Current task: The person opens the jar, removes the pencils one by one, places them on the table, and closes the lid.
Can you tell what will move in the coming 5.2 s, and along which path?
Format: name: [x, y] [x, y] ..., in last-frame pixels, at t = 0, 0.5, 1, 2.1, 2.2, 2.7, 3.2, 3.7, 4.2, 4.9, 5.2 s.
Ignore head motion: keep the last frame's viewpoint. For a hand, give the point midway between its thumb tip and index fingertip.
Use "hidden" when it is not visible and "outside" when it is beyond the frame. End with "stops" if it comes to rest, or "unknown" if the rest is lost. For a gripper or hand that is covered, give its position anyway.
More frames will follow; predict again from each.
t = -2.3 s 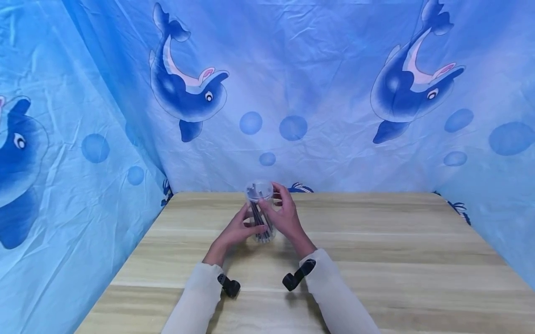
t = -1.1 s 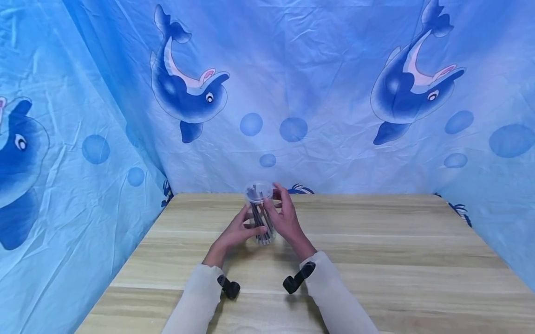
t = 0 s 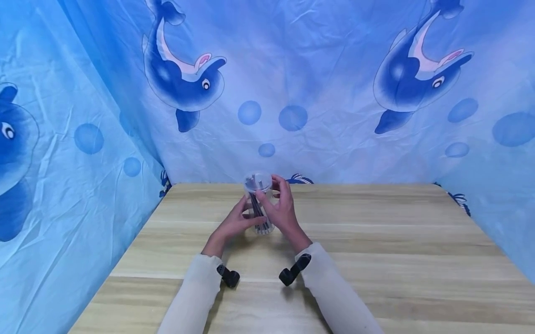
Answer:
clear round plastic lid: [258, 181] [259, 181] [260, 180] [260, 180] [259, 180] [259, 179] [260, 179] [260, 179] [263, 176] [268, 175] [271, 187]
right hand: [259, 183] [260, 181] [261, 182] [259, 181] [259, 182] [257, 181] [257, 179] [257, 177] [259, 174] [264, 173] [267, 189]

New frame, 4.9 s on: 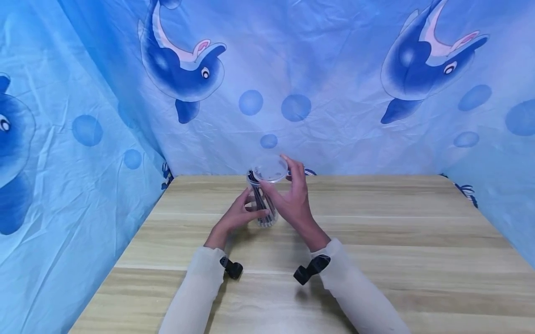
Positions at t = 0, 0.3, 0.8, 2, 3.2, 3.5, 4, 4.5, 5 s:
clear round plastic lid: [271, 169] [273, 181] [274, 199] [276, 244] stops
right hand: [266, 167] [270, 183] [271, 200] [270, 243] [270, 245] [273, 223] [272, 184] [264, 172] [257, 173]

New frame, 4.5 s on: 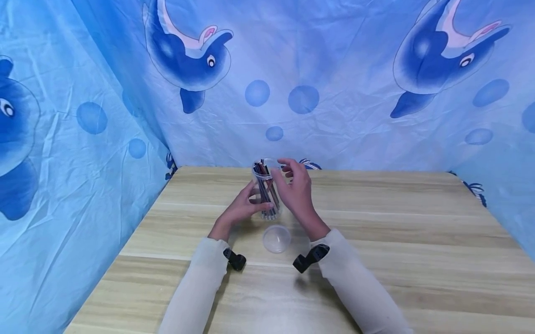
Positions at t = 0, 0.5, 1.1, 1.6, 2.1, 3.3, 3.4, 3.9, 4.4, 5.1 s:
black pencil: hidden [270, 189] [271, 189] [272, 178] [277, 167] [296, 149] [301, 147] [320, 142] [326, 156] [308, 210]
right hand: [270, 165] [262, 166] [260, 166] [266, 154] [275, 142] [315, 130] [322, 129] [347, 126] [349, 132] [305, 181]

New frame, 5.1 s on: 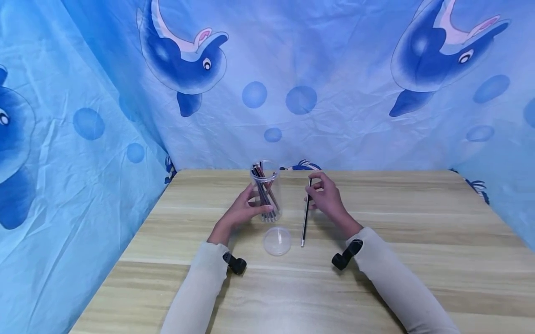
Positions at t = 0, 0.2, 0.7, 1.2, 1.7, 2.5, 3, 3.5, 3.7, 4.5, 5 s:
black pencil: [307, 212] [306, 216] [306, 229] [305, 233] stops
right hand: [304, 183] [301, 186] [296, 201] [296, 208] [297, 209] [298, 206] [293, 177] [262, 168] [259, 170] [260, 178] [263, 177]

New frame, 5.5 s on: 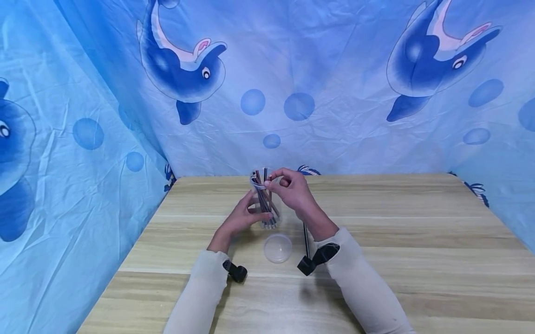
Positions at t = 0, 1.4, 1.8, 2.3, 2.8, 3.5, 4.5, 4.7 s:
red pencil: [271, 199] [272, 178] [273, 176] [301, 159] [308, 159] [306, 191] [318, 226] [320, 229]
right hand: [261, 183] [277, 155] [284, 152] [322, 143] [326, 141] [313, 159] [311, 194] [312, 198]

